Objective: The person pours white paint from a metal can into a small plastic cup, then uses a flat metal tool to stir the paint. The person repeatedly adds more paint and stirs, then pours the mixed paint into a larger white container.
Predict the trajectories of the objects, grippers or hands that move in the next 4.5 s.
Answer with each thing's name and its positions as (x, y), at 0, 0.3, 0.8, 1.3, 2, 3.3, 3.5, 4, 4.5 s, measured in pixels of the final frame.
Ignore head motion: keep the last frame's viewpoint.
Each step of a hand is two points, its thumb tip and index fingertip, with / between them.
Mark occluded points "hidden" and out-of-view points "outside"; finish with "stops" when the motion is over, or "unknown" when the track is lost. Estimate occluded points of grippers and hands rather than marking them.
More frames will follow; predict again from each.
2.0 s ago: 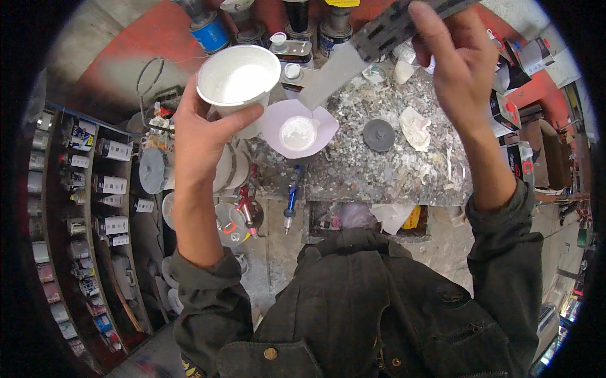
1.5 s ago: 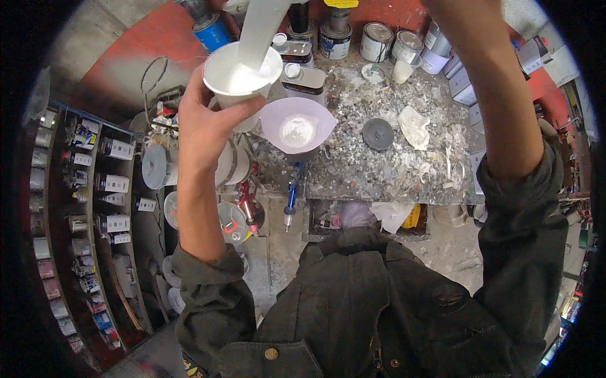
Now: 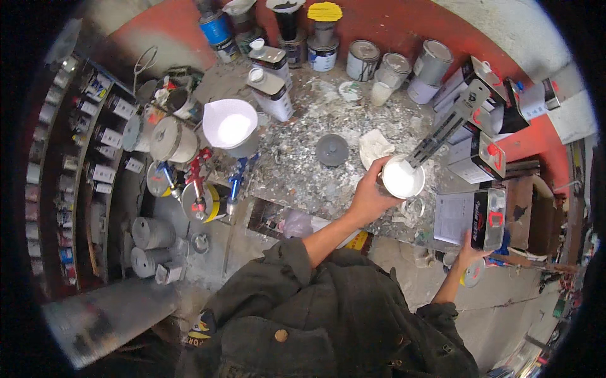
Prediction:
plastic cup of white paint: (401, 178) (394, 175) (396, 177) (403, 177) (407, 175) (383, 180) (380, 180) (386, 191) (394, 194)
flat metal stirring stick: (447, 125) (436, 127) (436, 132) (448, 134) (450, 134) (423, 128) (418, 123) (435, 146) (467, 162)
open rectangular metal can with red handle: (471, 219) (472, 217) (468, 204) (465, 200) (471, 197) (490, 215) (483, 216) (494, 212) (494, 212)
left hand: (404, 201)/(391, 158) (397, 197)/(384, 156) (399, 195)/(387, 159) (405, 192)/(394, 159) (407, 192)/(396, 157) (388, 202)/(377, 160) (385, 201)/(376, 159) (387, 210)/(386, 172) (390, 213)/(391, 173)
right hand: (468, 230)/(496, 242) (473, 227)/(506, 230) (465, 239)/(508, 197) (469, 234)/(488, 181) (470, 234)/(484, 177) (484, 221)/(512, 236) (474, 223)/(501, 241) (462, 202)/(474, 186) (438, 176)/(444, 166)

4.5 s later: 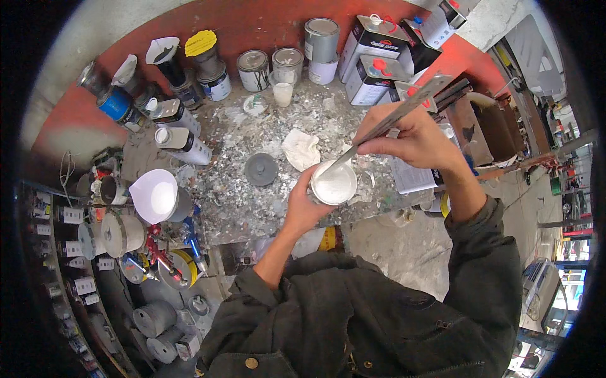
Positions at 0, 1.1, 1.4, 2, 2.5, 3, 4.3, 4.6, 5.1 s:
plastic cup of white paint: (333, 183) (326, 167) (323, 163) (323, 159) (320, 159) (324, 159) (329, 157) (328, 147) (326, 147)
flat metal stirring stick: (383, 125) (385, 103) (378, 133) (377, 131) (381, 105) (403, 101) (374, 86) (389, 106) (383, 113)
left hand: (338, 203)/(322, 165) (335, 188)/(313, 151) (335, 183)/(311, 148) (334, 180)/(309, 146) (332, 179)/(306, 144) (334, 179)/(307, 145) (321, 189)/(330, 140) (332, 177)/(323, 131) (338, 170)/(315, 132)
right hand: (359, 153)/(362, 140) (362, 131)/(360, 121) (354, 155)/(348, 143) (351, 154)/(346, 140) (356, 130)/(353, 117) (377, 109)/(375, 92) (353, 118)/(363, 114) (361, 134)/(365, 135) (361, 132)/(360, 125)

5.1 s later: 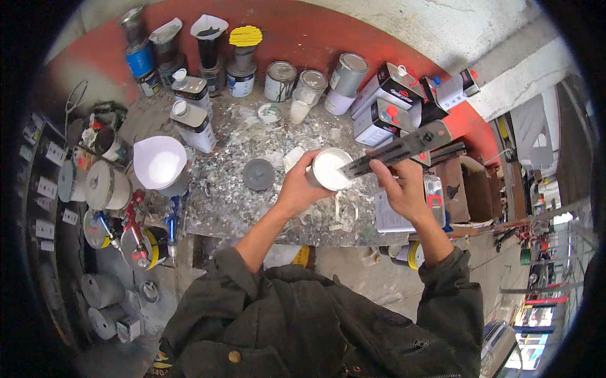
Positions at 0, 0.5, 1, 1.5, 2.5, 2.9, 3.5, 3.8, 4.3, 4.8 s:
plastic cup of white paint: (331, 170) (311, 177) (281, 184) (259, 189) (260, 186) (259, 184) (260, 181) (229, 141) (132, 113) (120, 115)
flat metal stirring stick: (393, 152) (382, 122) (347, 128) (292, 158) (322, 138) (310, 145) (308, 140) (275, 31) (127, 13) (108, 19)
left hand: (337, 193)/(325, 154) (317, 200)/(302, 160) (288, 206)/(270, 167) (266, 212)/(250, 171) (265, 210)/(251, 169) (265, 208)/(252, 166) (266, 208)/(253, 164) (230, 178)/(224, 122) (135, 140)/(137, 93) (125, 140)/(124, 97)
right hand: (371, 163)/(370, 158) (362, 138)/(360, 122) (334, 136)/(331, 119) (270, 175)/(270, 170) (294, 160)/(304, 167) (285, 165)/(282, 146) (280, 165)/(277, 144) (279, 23)/(275, 12) (118, 10)/(130, 5) (94, 48)/(107, 39)

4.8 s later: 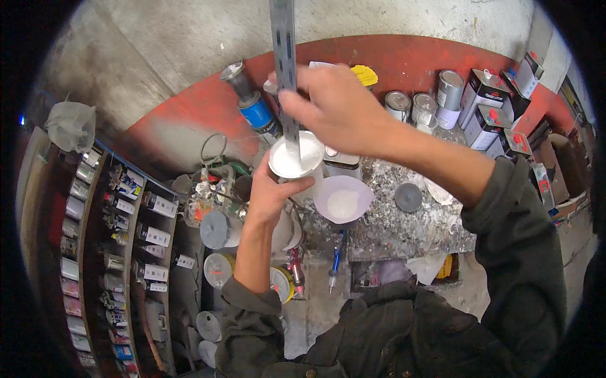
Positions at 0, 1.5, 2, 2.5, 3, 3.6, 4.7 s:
plastic cup of white paint: (296, 161) (280, 164) (283, 168) (298, 178) (297, 179) (293, 162) (273, 162)
flat metal stirring stick: (286, 66) (419, 123) (418, 128) (430, 133) (433, 133) (328, 114) (286, 120)
pale lilac paper cone strainer: (343, 199) (343, 199) (343, 199) (343, 199) (343, 199) (343, 199) (339, 184)
left hand: (312, 182)/(293, 144) (296, 184)/(274, 147) (294, 190)/(276, 153) (297, 200)/(290, 162) (296, 199)/(291, 162) (303, 186)/(286, 147) (287, 181)/(268, 149)
right hand: (286, 94)/(286, 87) (399, 137)/(387, 118) (396, 139)/(386, 121) (406, 151)/(401, 145) (409, 149)/(400, 133) (332, 100)/(324, 92) (373, 196)/(372, 190)

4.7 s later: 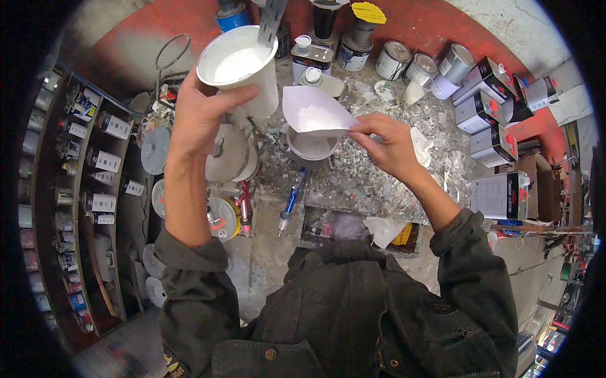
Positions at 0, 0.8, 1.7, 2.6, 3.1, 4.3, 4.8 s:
plastic cup of white paint: (241, 68) (281, 68) (389, 201) (372, 214) (369, 212) (399, 172) (436, 158)
flat metal stirring stick: (272, 19) outside (444, 141) (437, 175) (434, 172) (454, 122) (477, 121)
open rectangular metal can with red handle: (500, 196) (500, 196) (501, 183) (404, 97) (390, 96) (480, 153) (509, 174)
pale lilac paper cone strainer: (316, 112) (315, 130) stops
left hand: (253, 92)/(237, 52) (280, 91)/(258, 47) (399, 220)/(372, 182) (376, 230)/(355, 198) (374, 227)/(351, 195) (404, 194)/(381, 157) (438, 173)/(422, 144)
right hand: (353, 137)/(354, 130) (424, 183)/(436, 163) (501, 192)/(524, 187) (436, 118)/(425, 61) (433, 116)/(406, 63) (489, 185)/(510, 134) (507, 207)/(524, 162)

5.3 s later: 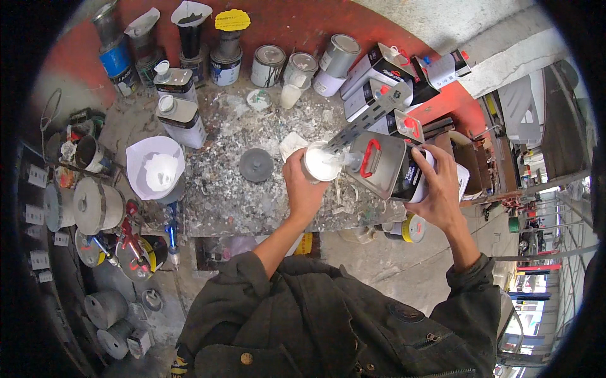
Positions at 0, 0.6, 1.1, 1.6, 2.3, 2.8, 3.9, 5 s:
plastic cup of white paint: (321, 163) (322, 164) (327, 171) (304, 181) (313, 190) (314, 187) (318, 173) (319, 170)
flat metal stirring stick: (366, 116) (367, 118) (372, 127) (351, 135) (380, 158) (388, 140) (395, 153) (412, 124)
open rectangular metal can with red handle: (400, 168) (399, 170) (410, 185) (414, 179) (426, 179) stops
left hand: (328, 177)/(304, 151) (331, 177)/(304, 151) (334, 185)/(311, 158) (315, 198)/(291, 164) (320, 211)/(303, 174) (319, 208)/(302, 169) (324, 192)/(305, 156) (326, 192)/(305, 151)
right hand: (411, 200)/(412, 149) (412, 203)/(413, 152) (415, 209)/(445, 166) (407, 185)/(437, 192) (364, 183)/(368, 171) (362, 163)/(362, 154) (367, 168)/(362, 154) (387, 131)/(388, 115)

